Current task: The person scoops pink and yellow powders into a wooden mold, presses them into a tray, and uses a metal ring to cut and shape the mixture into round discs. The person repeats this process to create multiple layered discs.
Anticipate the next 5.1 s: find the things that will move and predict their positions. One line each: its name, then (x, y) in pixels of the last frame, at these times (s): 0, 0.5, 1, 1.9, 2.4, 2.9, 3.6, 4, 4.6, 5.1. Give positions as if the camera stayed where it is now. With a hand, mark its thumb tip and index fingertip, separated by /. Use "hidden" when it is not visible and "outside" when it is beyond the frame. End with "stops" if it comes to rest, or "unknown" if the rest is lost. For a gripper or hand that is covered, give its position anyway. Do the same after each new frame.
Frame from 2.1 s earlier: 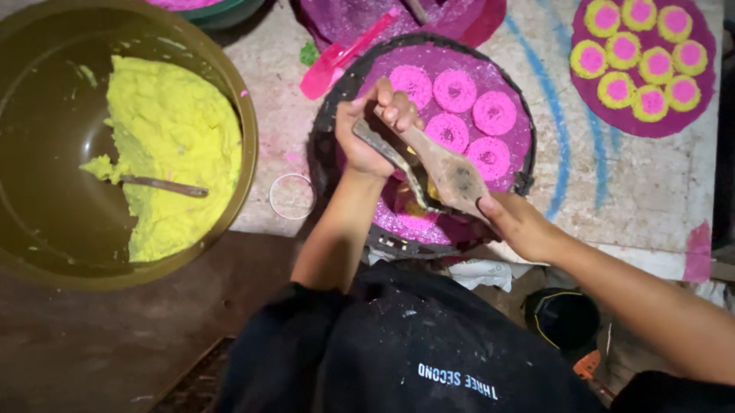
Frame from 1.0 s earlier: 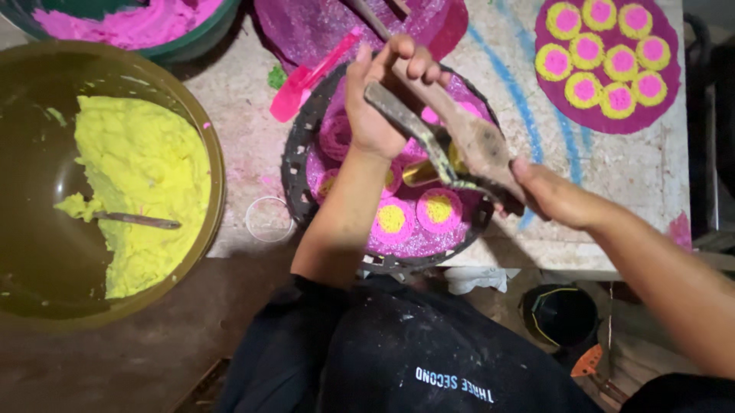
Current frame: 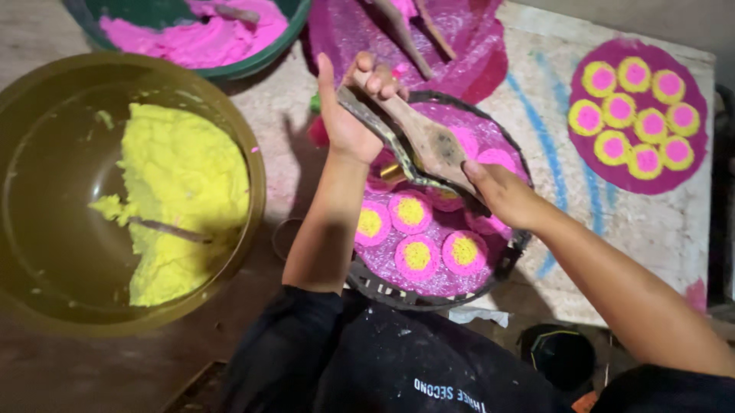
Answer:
wooden dough press with yellow residue: (432, 153) (389, 139) (432, 121) (474, 133) (480, 129) (473, 128) (528, 127) (579, 166) outside outside
left hand: (323, 65)/(365, 75) (294, 78)/(314, 89) (346, 46)/(363, 59) (399, 53)/(414, 64) (412, 54)/(422, 67) (422, 101)/(433, 104) (426, 153)/(436, 134) (440, 160)/(458, 140) outside outside/(106, 367)
right hand: (471, 164)/(480, 197) (419, 149)/(432, 172) (469, 132)/(479, 165) (506, 144)/(509, 172) (505, 144)/(510, 165) (503, 146)/(500, 168) (548, 162)/(524, 184) (592, 214)/(554, 214) outside (281, 368)/(284, 332)

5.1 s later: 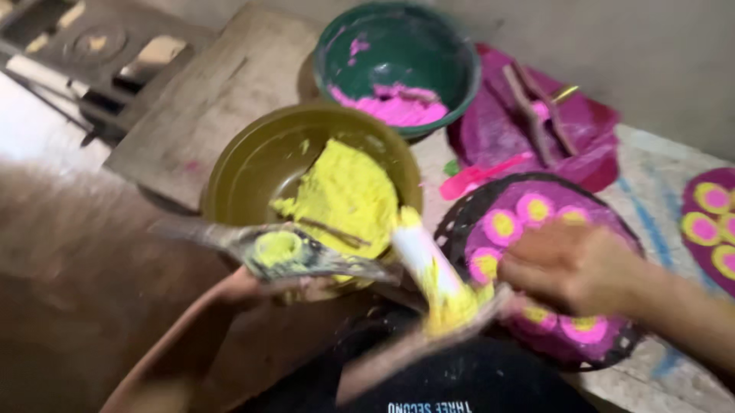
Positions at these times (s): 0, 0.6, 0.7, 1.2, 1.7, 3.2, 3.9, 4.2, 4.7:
wooden dough press with yellow residue: (293, 255) (207, 222) (203, 215) (282, 214) (256, 198) (298, 194) (297, 214) (277, 216) (246, 205)
dough knife with yellow residue: (330, 232) (320, 204) (313, 189) (345, 200) (346, 184) (355, 185) (336, 208) (333, 205) (333, 195)
left hand: (316, 304)/(345, 286) (231, 216)/(210, 198) (228, 210)/(205, 195) (277, 219)/(260, 185) (281, 203)/(262, 177) (301, 187)/(284, 156) (311, 221)/(309, 182) (288, 217)/(275, 178) (276, 200)/(251, 176)
right hand: (504, 301)/(507, 276) (343, 220)/(339, 204) (335, 206)/(337, 194) (377, 200)/(360, 194) (404, 214)/(354, 176) (369, 186)/(370, 180) (352, 223)/(341, 209) (385, 206)/(369, 192) (378, 208)/(355, 190)

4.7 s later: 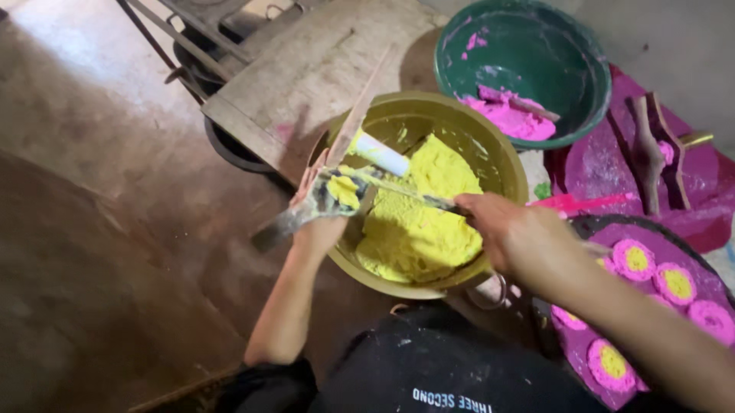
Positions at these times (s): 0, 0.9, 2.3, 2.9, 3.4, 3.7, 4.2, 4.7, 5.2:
wooden dough press with yellow residue: (336, 188) (299, 138) outside outside outside outside outside outside (616, 181)
dough knife with yellow residue: (431, 201) (421, 214) (418, 229) stops
left hand: (366, 190)/(348, 161) (333, 168)/(326, 141) outside outside outside outside outside (624, 218)/(635, 213) (468, 310)/(477, 310)
right hand: (479, 227)/(457, 201) (455, 246)/(442, 208) outside outside outside outside outside outside (619, 196)/(579, 202)

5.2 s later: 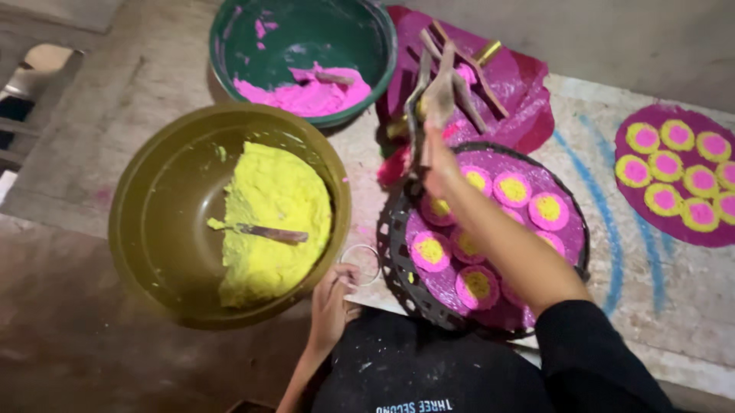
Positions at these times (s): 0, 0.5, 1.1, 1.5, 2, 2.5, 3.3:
wooden dough press with yellow residue: (430, 106) (392, 116) stops
purple liner with yellow-centered pink discs: (491, 235) (491, 235) (491, 235) (487, 235) (499, 235) (662, 261) outside
left hand: (346, 279)/(356, 274) (346, 287)/(357, 281) (391, 258)/(391, 244) (410, 229)/(404, 222) (424, 213)/(425, 206) (582, 190)/(595, 186) (481, 204)/(483, 186)
right hand: (432, 118)/(410, 137) (350, 130)/(380, 147) (555, 220)/(563, 215) (566, 235)/(576, 233) (577, 219)/(578, 216) outside (642, 274)/(635, 264)

